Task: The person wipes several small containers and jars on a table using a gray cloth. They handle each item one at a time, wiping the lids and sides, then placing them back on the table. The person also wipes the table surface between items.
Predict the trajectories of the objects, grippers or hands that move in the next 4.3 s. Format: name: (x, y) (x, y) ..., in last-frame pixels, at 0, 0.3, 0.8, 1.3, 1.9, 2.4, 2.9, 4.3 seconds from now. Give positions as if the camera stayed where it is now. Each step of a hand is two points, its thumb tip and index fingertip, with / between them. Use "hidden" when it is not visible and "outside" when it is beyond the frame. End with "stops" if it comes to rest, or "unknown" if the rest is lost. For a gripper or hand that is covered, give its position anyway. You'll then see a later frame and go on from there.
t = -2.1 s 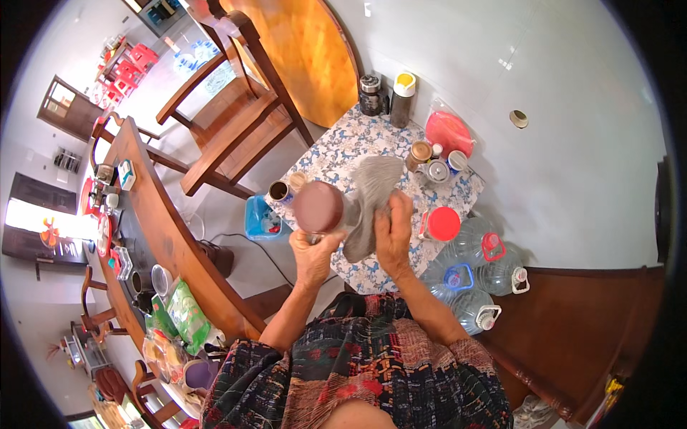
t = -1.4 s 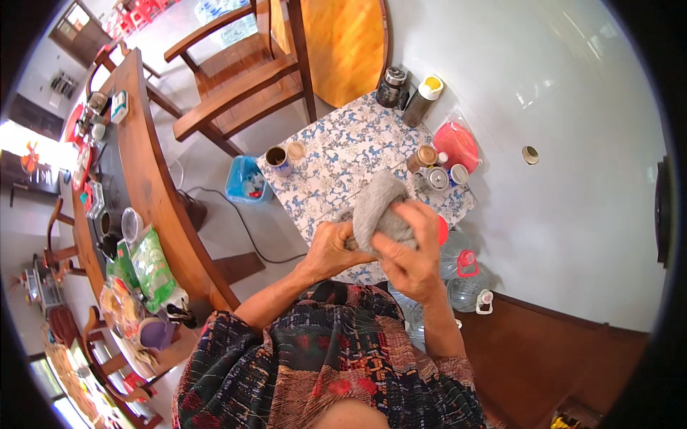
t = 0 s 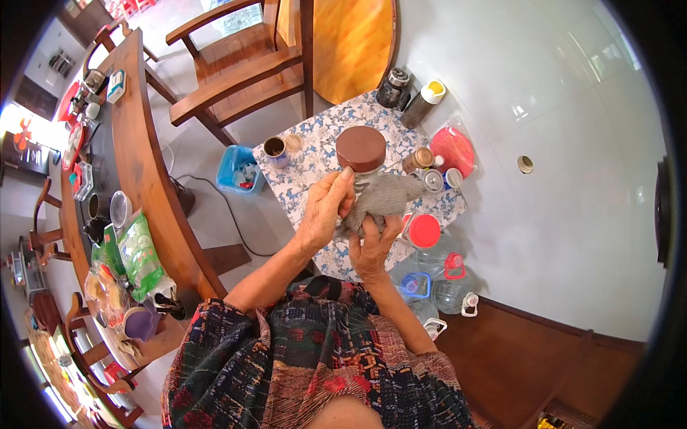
gray cloth: (384, 197) (356, 225) (377, 216) (339, 239) (322, 264) (369, 284) (371, 250) (369, 214)
clear jar with brown lid: (361, 172) (353, 166) (356, 196) (374, 299) (370, 316) (374, 324) (352, 250) (334, 184)
left hand: (344, 170)/(348, 196) (325, 157)/(330, 183) (344, 218)/(345, 202) (354, 323)/(339, 295) (348, 339)/(340, 312) (353, 342)/(340, 312) (354, 282)/(331, 258) (316, 196)/(320, 205)
right hand: (357, 228)/(363, 213) (376, 210)/(380, 196) (385, 209)/(381, 196) (357, 247)/(343, 232) (345, 275)/(334, 270) (397, 318)/(383, 304) (360, 237)/(356, 227) (358, 234)/(368, 219)

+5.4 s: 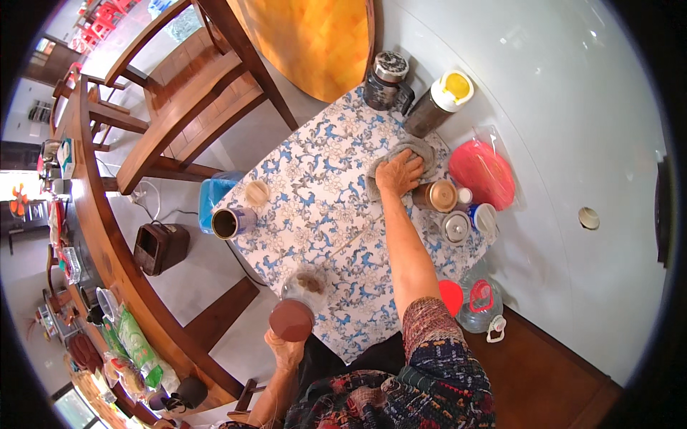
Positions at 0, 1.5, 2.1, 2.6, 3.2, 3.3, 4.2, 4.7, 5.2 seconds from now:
gray cloth: (406, 159) (348, 163) (310, 127) (344, 184) (384, 172) (365, 190) (361, 265) (363, 267) (332, 204)
clear jar with brown lid: (301, 300) (306, 306) (308, 310) (306, 306) (305, 301) (303, 301) (386, 185) (442, 146) (448, 144)
left hand: (314, 324)/(291, 311) (313, 335)/(306, 326) (320, 343)/(308, 330) (316, 340)/(298, 323) (306, 329)/(299, 317) (304, 325)/(300, 316) (392, 199)/(387, 186) (450, 164)/(445, 151) (453, 172)/(426, 144)
right hand: (389, 162)/(406, 154) (355, 195)/(343, 179) (303, 164)/(305, 140) (340, 218)/(343, 196) (367, 194)/(376, 176) (352, 216)/(356, 197) (352, 290)/(351, 277) (350, 295)/(350, 279) (325, 236)/(329, 213)

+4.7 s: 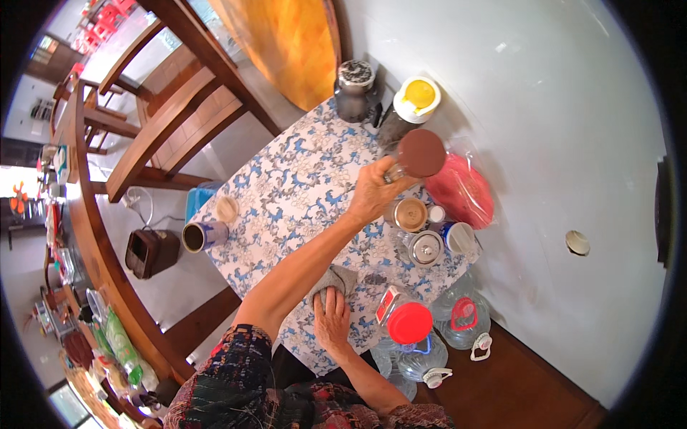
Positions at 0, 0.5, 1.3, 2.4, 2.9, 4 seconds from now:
gray cloth: (333, 283) (300, 220) (282, 248) (246, 274) (246, 274) (281, 177)
blue and white can: (204, 235) (204, 235) (203, 238) (201, 262) (211, 269) (193, 299)
round beige plastic lid: (225, 208) (225, 208) (225, 208) (197, 254) (213, 265) (184, 292)
left hand: (417, 181)/(412, 167) (418, 190)/(388, 160) (227, 240)/(196, 230) (235, 259)/(207, 239) (244, 268)/(224, 247) (215, 305)/(193, 293)
right hand: (320, 311)/(320, 295) (294, 252)/(298, 229) (282, 277)/(281, 258) (213, 267)/(199, 238) (229, 273)/(222, 244) (276, 175)/(278, 158)

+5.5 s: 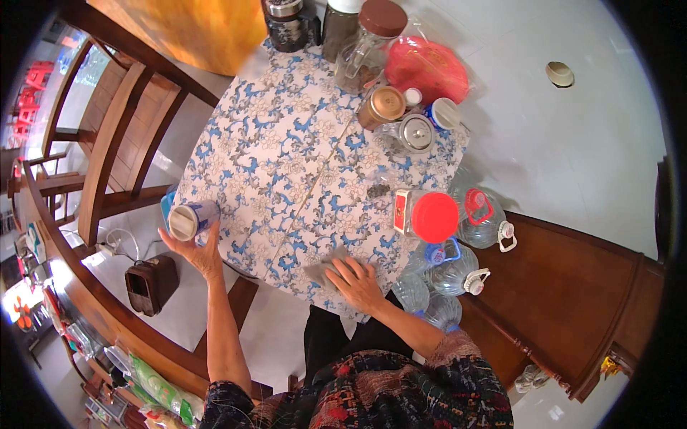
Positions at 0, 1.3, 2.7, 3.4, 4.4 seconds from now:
gray cloth: (335, 273) (461, 220) (380, 402) outside (409, 426)
clear jar with red lid: (424, 216) (439, 219) (353, 340) (339, 347) (315, 388)
left hand: (212, 225)/(165, 229) (440, 244)/(430, 191) (392, 333)/(336, 318) (376, 333)/(320, 320) outside/(267, 360)
right hand: (343, 284)/(331, 269) (467, 199)/(455, 191) (357, 346)/(354, 311) (357, 380)/(340, 381) (422, 372)/(409, 321)

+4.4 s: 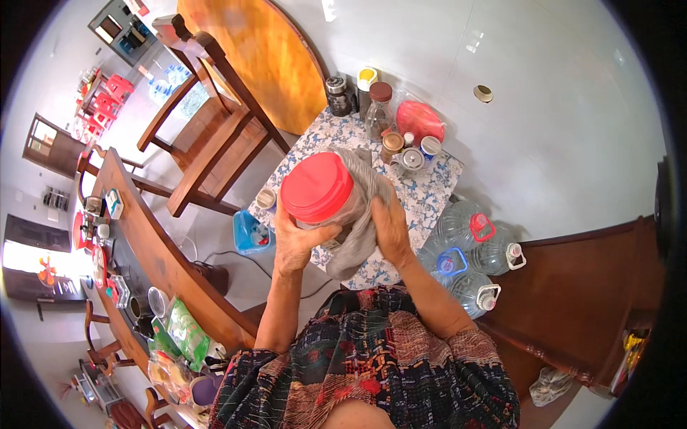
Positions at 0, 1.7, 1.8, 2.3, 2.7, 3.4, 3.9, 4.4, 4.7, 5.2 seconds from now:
gray cloth: (362, 214) (369, 213) (349, 207) (377, 215) (383, 213) (413, 211) (390, 215) (328, 235) (360, 202) (400, 215)
clear jar with red lid: (325, 198) (324, 199) (308, 189) (314, 206) (335, 182) (344, 232) (328, 210) (306, 180) (304, 186) (349, 211)
left hand: (342, 230)/(312, 178) (345, 234)/(286, 179) (333, 220)/(278, 174) (305, 247)/(295, 186) (352, 226)/(288, 171) (347, 283)/(307, 213) (335, 246)/(303, 198) (324, 192)/(280, 173) (326, 203)/(276, 182) (368, 251)/(303, 191)
right hand: (372, 198)/(366, 177) (356, 181)/(354, 160) (349, 203)/(356, 167) (364, 184)/(343, 173) (375, 202)/(373, 169) (337, 189)/(335, 183) (376, 185)/(362, 169) (346, 232)/(333, 221) (351, 222)/(368, 190) (378, 171)/(358, 167)

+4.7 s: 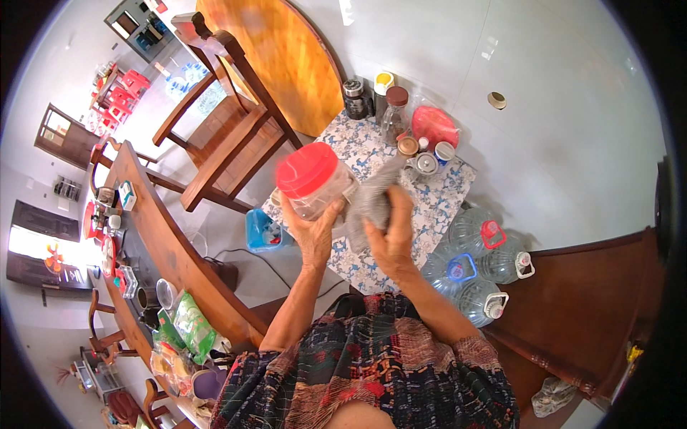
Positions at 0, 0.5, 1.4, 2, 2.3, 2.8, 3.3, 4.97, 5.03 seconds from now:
gray cloth: (372, 202) (411, 215) (380, 224) (364, 234) (404, 203) (391, 202) (422, 239) (427, 220) (428, 219)
clear jar with red lid: (318, 184) (362, 210) (370, 240) (352, 204) (347, 199) (363, 227) (358, 222) (351, 143) (350, 142)
left hand: (339, 201)/(290, 180) (379, 250)/(317, 189) (381, 267)/(353, 199) (365, 228)/(314, 198) (363, 229)/(313, 184) (375, 259)/(334, 204) (362, 257)/(328, 194) (363, 157)/(340, 156) (363, 151)/(341, 151)
right hand: (363, 221)/(381, 189) (391, 171)/(372, 167) (380, 231)/(385, 224) (379, 250)/(367, 240) (414, 204)/(409, 178) (372, 180)/(363, 186) (396, 202)/(379, 199) (421, 234)/(427, 213) (421, 234)/(426, 213)

